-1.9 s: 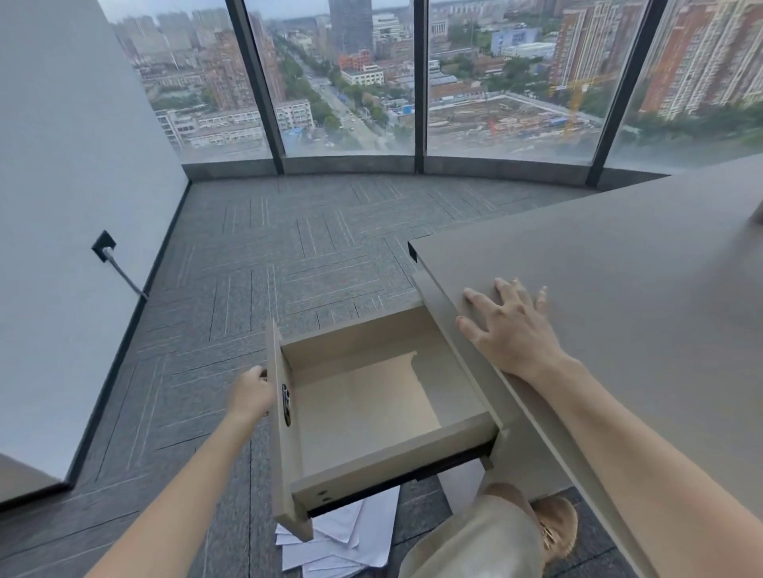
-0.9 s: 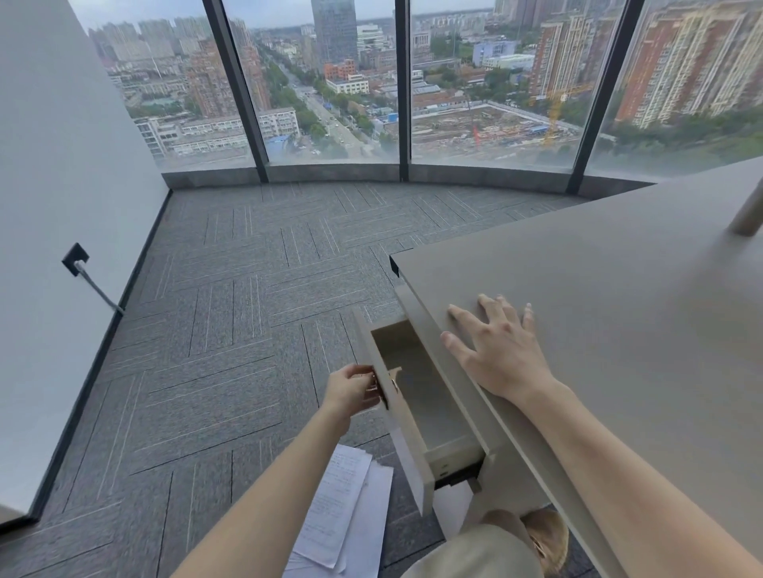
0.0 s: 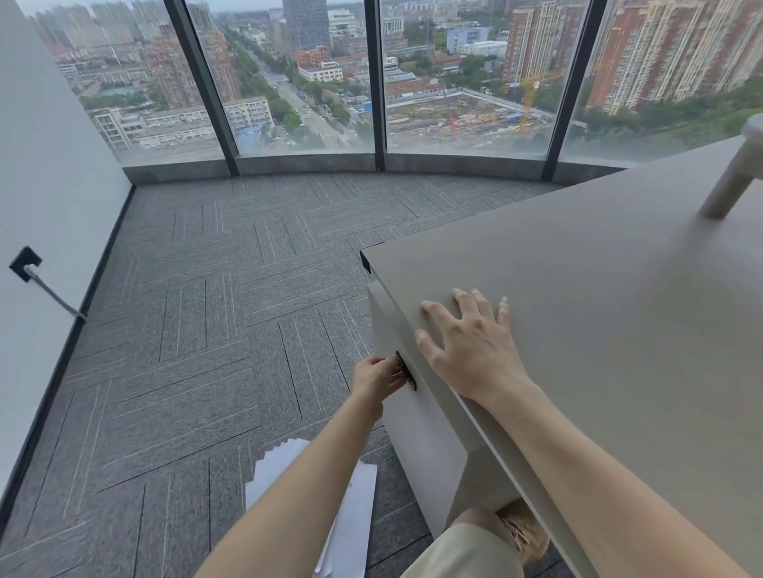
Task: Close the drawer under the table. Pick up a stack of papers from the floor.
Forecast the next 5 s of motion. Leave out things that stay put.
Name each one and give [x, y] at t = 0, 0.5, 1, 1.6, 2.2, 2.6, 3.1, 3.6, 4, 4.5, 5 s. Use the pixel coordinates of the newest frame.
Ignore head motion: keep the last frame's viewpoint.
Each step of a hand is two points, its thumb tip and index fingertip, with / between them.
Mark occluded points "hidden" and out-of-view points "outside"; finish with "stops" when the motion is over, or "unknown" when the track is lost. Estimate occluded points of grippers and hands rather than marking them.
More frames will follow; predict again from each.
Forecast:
stack of printed white papers: [334, 522] [334, 522] [334, 522] [334, 522] [334, 522] [334, 522] [334, 522] [317, 518] [316, 522] [317, 525] [322, 527]
left hand: [401, 358]/[399, 364] [399, 365]/[403, 367] [388, 360]/[395, 375] [304, 433]/[304, 442] [181, 503]/[184, 508] [210, 477]/[213, 478] [249, 492]/[249, 494] [266, 521]/[257, 506] [281, 531]/[263, 523] [286, 528]/[271, 525] [283, 536]/[272, 540]
right hand: [420, 330]/[424, 302] [419, 330]/[425, 303] [421, 331]/[425, 304] [389, 428]/[403, 393] [262, 489]/[285, 434] [280, 457]/[297, 440] [315, 476]/[325, 475] [333, 512]/[350, 488] [317, 508]/[336, 481] [322, 517]/[344, 493] [341, 517]/[360, 503]

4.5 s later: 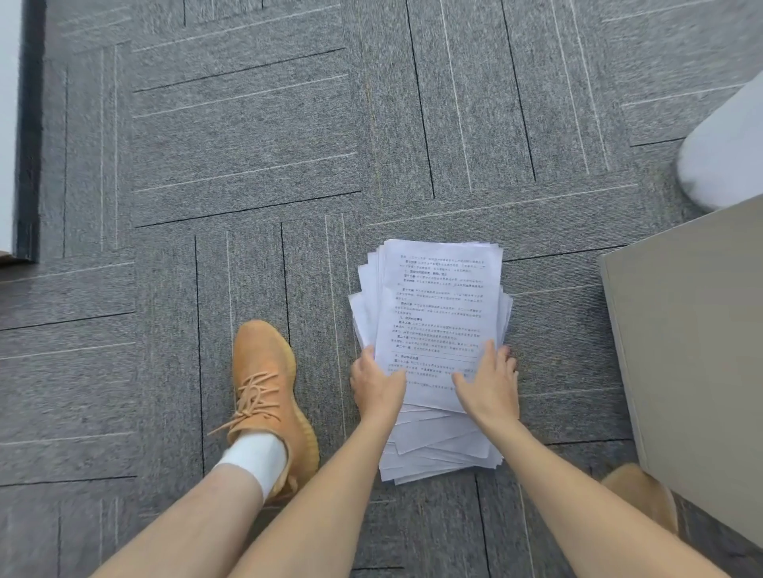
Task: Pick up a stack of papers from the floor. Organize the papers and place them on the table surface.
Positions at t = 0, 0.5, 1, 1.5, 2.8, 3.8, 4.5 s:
left hand: [401, 370]/[375, 350] [394, 373]/[374, 365] [391, 374]/[369, 363] [393, 372]/[385, 361] unknown
right hand: [458, 370]/[495, 342] [486, 375]/[516, 361] [485, 377]/[501, 374] [482, 373]/[480, 367] unknown

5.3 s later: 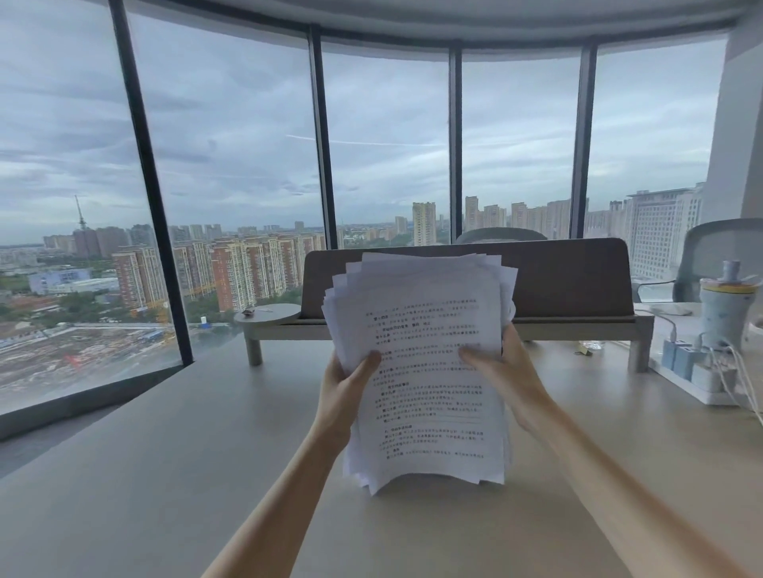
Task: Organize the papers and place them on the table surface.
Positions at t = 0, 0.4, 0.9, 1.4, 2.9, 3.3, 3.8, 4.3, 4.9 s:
stack of printed white papers: [423, 369] [428, 372] [435, 380] [435, 372] [356, 373] [273, 414] [237, 411] [233, 397] [233, 398]
left hand: [380, 359]/[375, 346] [381, 370]/[387, 357] [380, 382]/[389, 370] [398, 393]/[400, 387] [314, 403]/[322, 408] [218, 444]/[225, 442] [182, 426]/[193, 423] [176, 413]/[183, 411] [178, 403]/[186, 395]
right hand: [460, 353]/[471, 326] [460, 329]/[478, 302] [471, 333]/[484, 311] [472, 366]/[478, 353] [403, 415]/[400, 391] [319, 425]/[320, 419] [287, 409]/[274, 409] [271, 409]/[270, 408] [265, 401]/[264, 400]

